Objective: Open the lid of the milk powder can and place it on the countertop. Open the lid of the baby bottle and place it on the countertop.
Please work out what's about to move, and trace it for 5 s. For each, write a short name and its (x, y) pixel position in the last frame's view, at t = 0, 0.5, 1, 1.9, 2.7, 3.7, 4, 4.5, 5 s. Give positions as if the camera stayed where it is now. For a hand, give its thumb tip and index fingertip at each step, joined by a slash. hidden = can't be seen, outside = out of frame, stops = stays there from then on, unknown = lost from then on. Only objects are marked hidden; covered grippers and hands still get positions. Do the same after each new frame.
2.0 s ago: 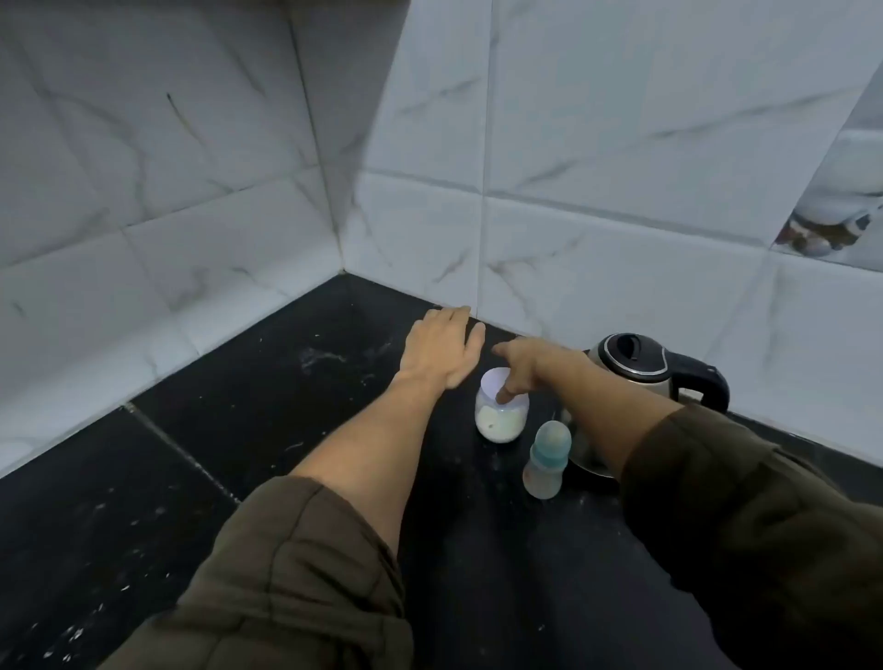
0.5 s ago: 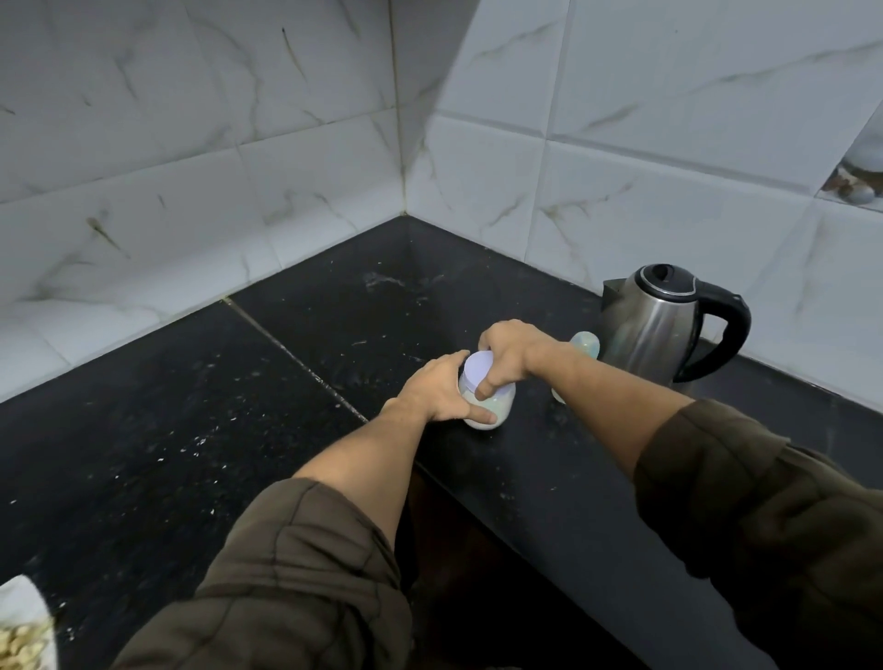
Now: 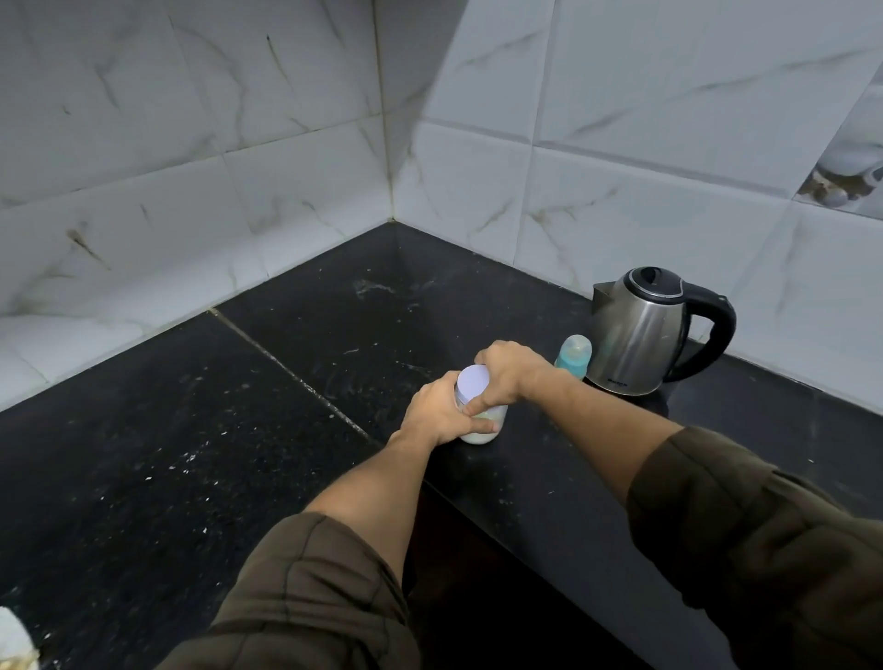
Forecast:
glass jar of milk powder: (481, 421) (484, 420) (485, 419) (487, 418) (486, 411) (488, 401) stops
lavender round lid: (476, 383) (479, 383) (481, 389) (479, 384) (487, 347) (398, 387) (403, 390) stops
left hand: (497, 428)/(469, 386) (500, 427)/(478, 385) (498, 429)/(476, 389) (498, 429)/(475, 386) (493, 437)/(477, 384) (367, 353)/(358, 338) (383, 342)/(378, 329) (497, 310)/(494, 291) (564, 346)/(559, 318)
right hand: (466, 413)/(484, 381) (473, 411)/(485, 378) (495, 410)/(462, 366) (486, 408)/(475, 376) (478, 361)/(464, 320) (407, 403)/(412, 378) (403, 393)/(411, 365) (533, 305)/(553, 293) (572, 359)/(584, 349)

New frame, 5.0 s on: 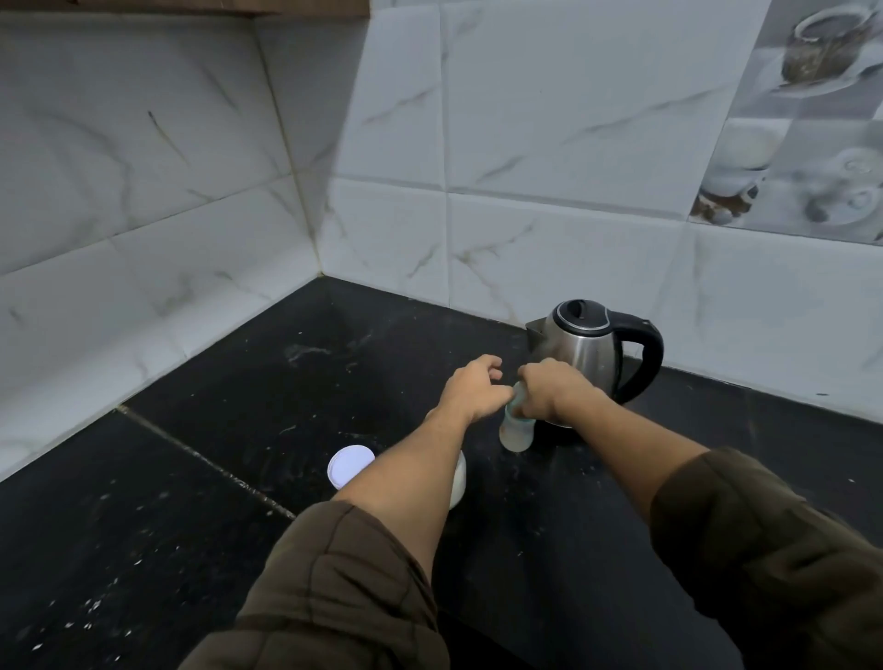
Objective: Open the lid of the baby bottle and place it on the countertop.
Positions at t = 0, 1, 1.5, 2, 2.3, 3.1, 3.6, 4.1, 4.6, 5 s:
clear baby bottle: (517, 430) (520, 429) (532, 429) (540, 436) (543, 442) (540, 458) (534, 469) stops
clear dome bottle cap: (520, 395) (564, 359) (611, 486) (619, 514) stops
teal bottle ring with nipple: (519, 405) (523, 394) (537, 395) (545, 402) (550, 411) (544, 426) (535, 439) (534, 444) (530, 448) (576, 427)
left hand: (506, 394)/(498, 363) (550, 410)/(523, 396) (564, 408)/(536, 394) (574, 416)/(542, 399) (581, 425)/(551, 406) (569, 464)/(545, 444) (562, 473)/(537, 452) (562, 485)/(537, 462) (555, 489)/(528, 462) (570, 497)/(518, 452)
right hand: (516, 406)/(527, 392) (572, 373)/(569, 350) (621, 498)/(619, 470) (619, 523)/(615, 471) (556, 410)/(569, 398) (553, 447)/(536, 424) (534, 460)/(545, 436) (537, 471)/(537, 441) (541, 463)/(522, 445) (591, 441)/(577, 417)

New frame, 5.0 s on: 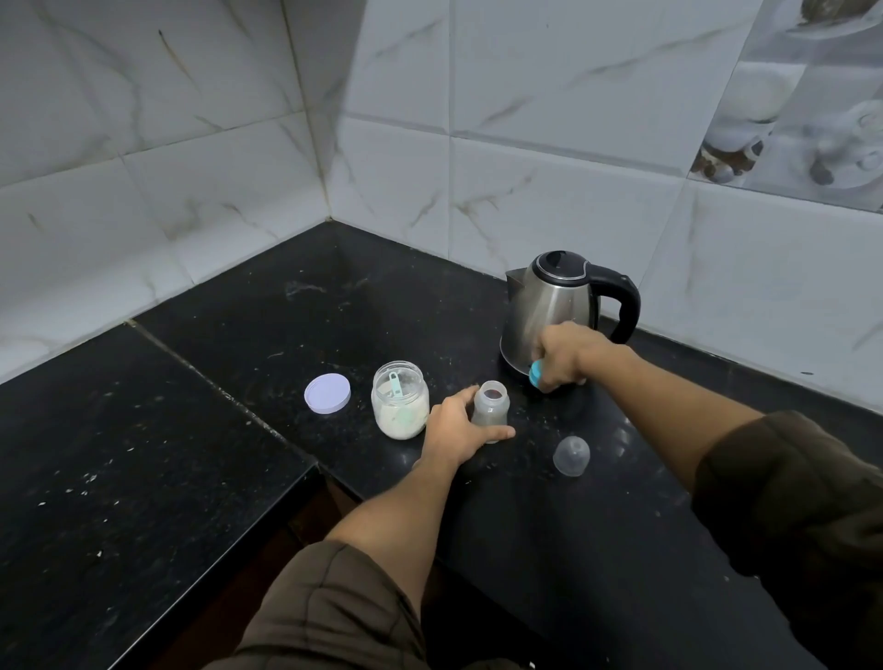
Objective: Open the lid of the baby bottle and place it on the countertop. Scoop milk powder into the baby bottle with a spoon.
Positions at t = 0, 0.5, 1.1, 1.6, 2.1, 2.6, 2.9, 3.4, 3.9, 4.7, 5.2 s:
glass jar of milk powder: (400, 405) (400, 405) (400, 405) (400, 405) (404, 407) (403, 359) (403, 349) (400, 347) (405, 343) (402, 338) (405, 353)
teal bottle ring with nipple: (538, 373) (575, 418) stops
small mint measuring scoop: (395, 385) (395, 385) (395, 385) (395, 385) (395, 385) (401, 341) (404, 328) (409, 334) (414, 340) (415, 331) (423, 325)
left hand: (519, 434)/(483, 394) (513, 453)/(461, 403) (495, 439)/(464, 419) (430, 368)/(385, 361) (418, 421)/(389, 372) (421, 371)/(404, 332) (419, 360)/(405, 322) (413, 361)/(391, 317) (419, 356)/(398, 312) (419, 351)/(395, 319) (425, 367)/(403, 335)
right hand: (549, 386)/(542, 364) (582, 432)/(584, 411) (582, 394)/(590, 377) (453, 332)/(454, 336) (399, 374)/(404, 376) (401, 342)/(411, 342) (403, 326)/(410, 333) (394, 321)/(395, 321) (411, 337)/(414, 337) (426, 319)/(425, 324) (437, 312)/(438, 321)

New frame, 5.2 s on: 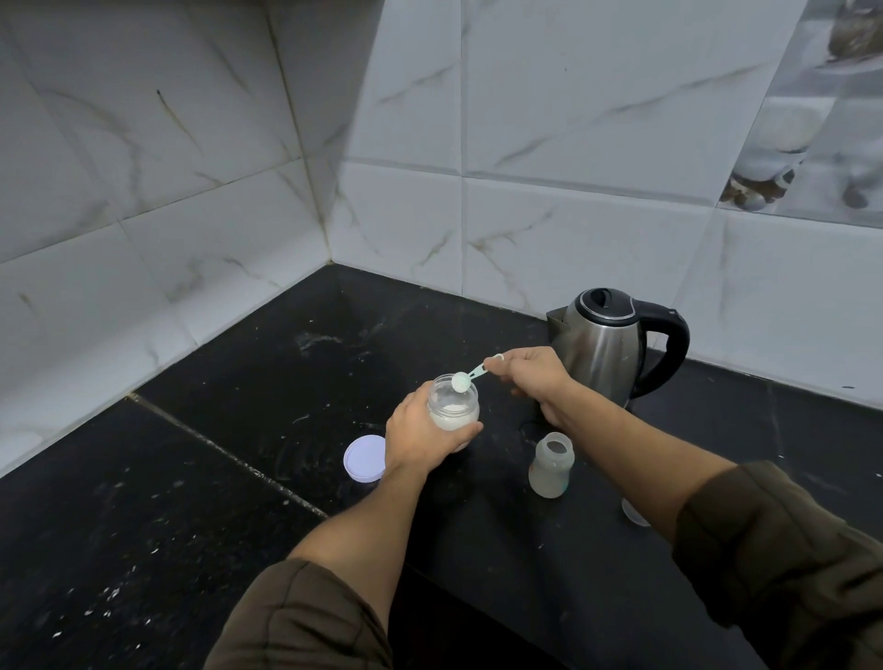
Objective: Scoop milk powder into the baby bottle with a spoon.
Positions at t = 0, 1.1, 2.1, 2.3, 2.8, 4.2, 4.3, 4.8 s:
glass jar of milk powder: (453, 409) (453, 423) stops
clear baby bottle: (550, 466) (550, 466) (550, 466) (550, 466) (554, 459) (551, 396) (552, 397) (553, 419)
small mint measuring scoop: (469, 377) (477, 386) (547, 364) (567, 372) (582, 387) (572, 373) (572, 374) (584, 376)
left hand: (482, 424)/(449, 389) (482, 437)/(446, 401) (576, 459)/(491, 360) (588, 480)/(509, 388) (578, 480)/(554, 451) (574, 403)/(555, 383) (575, 404)/(556, 385) (578, 435)/(552, 412)
right hand: (486, 363)/(488, 373) (495, 372)/(496, 378) (575, 358)/(573, 362) (596, 366)/(593, 370) (612, 377)/(607, 381) (592, 382)/(580, 372) (595, 385)/(581, 374) (606, 366)/(601, 373)

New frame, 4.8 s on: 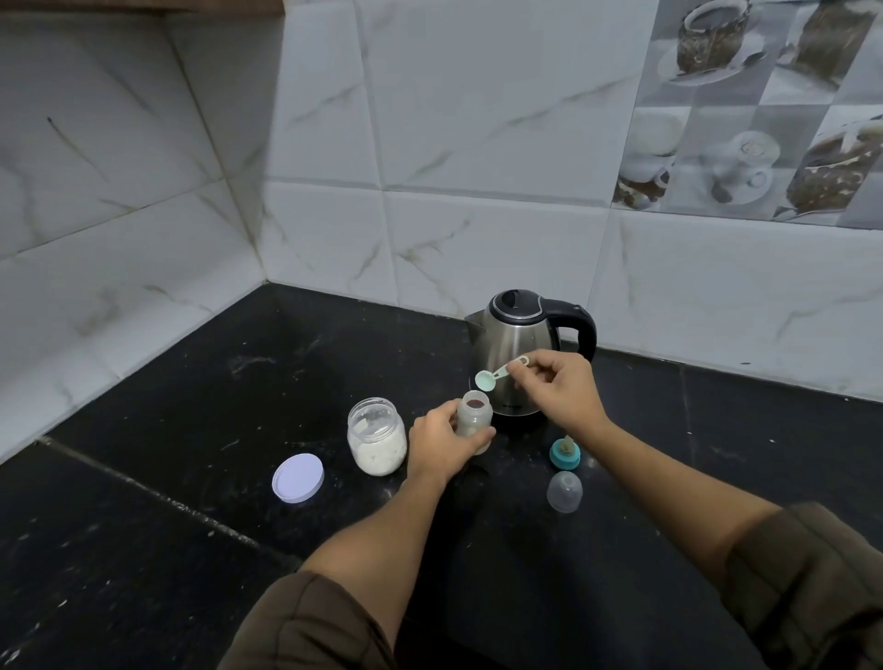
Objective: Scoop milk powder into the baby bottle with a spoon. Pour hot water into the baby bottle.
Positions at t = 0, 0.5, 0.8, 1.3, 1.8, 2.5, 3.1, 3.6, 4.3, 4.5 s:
clear baby bottle: (475, 420) (484, 456) stops
small mint measuring scoop: (494, 376) (507, 384) (502, 374) (471, 347) (375, 399) (369, 423) (374, 417) stops
left hand: (495, 433)/(474, 413) (506, 473)/(483, 447) (511, 485)/(464, 425) (416, 383)/(419, 373) (315, 348)/(333, 376) (320, 343)/(332, 371) (354, 324)/(365, 349) (459, 353)/(448, 332) (471, 352)/(490, 341) (467, 353)/(483, 349)
right hand: (512, 364)/(509, 371) (530, 372)/(525, 386) (527, 363)/(521, 376) (493, 335)/(491, 348) (382, 373)/(392, 393) (380, 412)/(378, 416) (412, 362)/(416, 370) (559, 305)/(579, 290) (540, 315)/(565, 347) (548, 297)/(573, 340)

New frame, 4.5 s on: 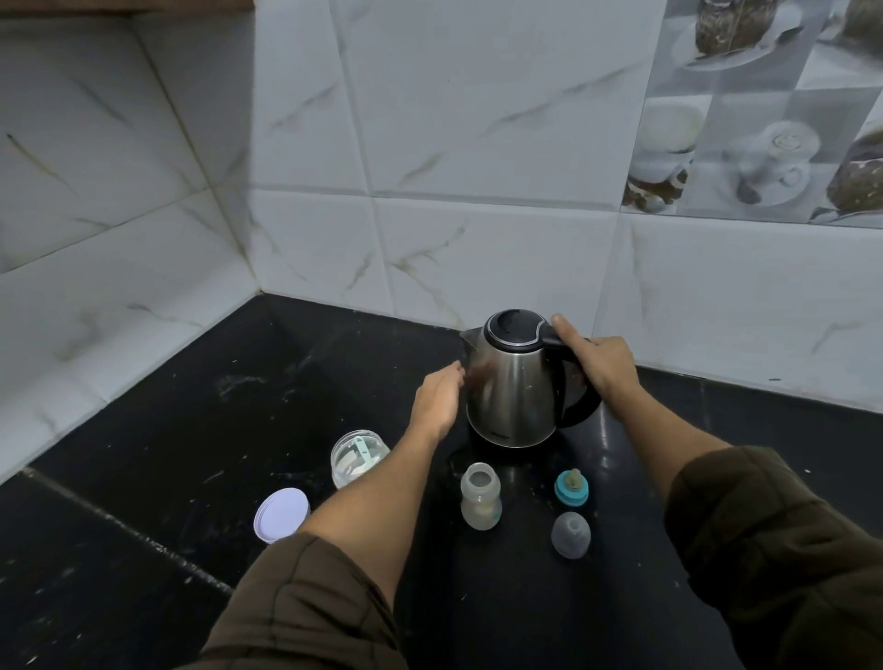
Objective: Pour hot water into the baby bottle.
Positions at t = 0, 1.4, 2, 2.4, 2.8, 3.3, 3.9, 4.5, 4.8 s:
clear baby bottle: (480, 497) (453, 384) (463, 353) (468, 351) (472, 361) (472, 373) (474, 378) stops
steel electric kettle: (513, 380) (527, 363) (556, 344) (570, 355) (573, 361) (573, 366) stops
left hand: (461, 379)/(479, 374) (469, 398)/(451, 377) (479, 367)/(461, 351) (484, 368)/(466, 351) (483, 381)/(469, 360) (484, 393)/(470, 372) (485, 399)/(471, 379) stops
right hand: (550, 318)/(579, 365) (570, 292)/(594, 338) (583, 259)/(624, 300) (577, 267)/(629, 301) (565, 270)/(615, 303) (550, 276)/(605, 305) (549, 279)/(602, 308) (545, 284)/(597, 311) (543, 283)/(597, 310)

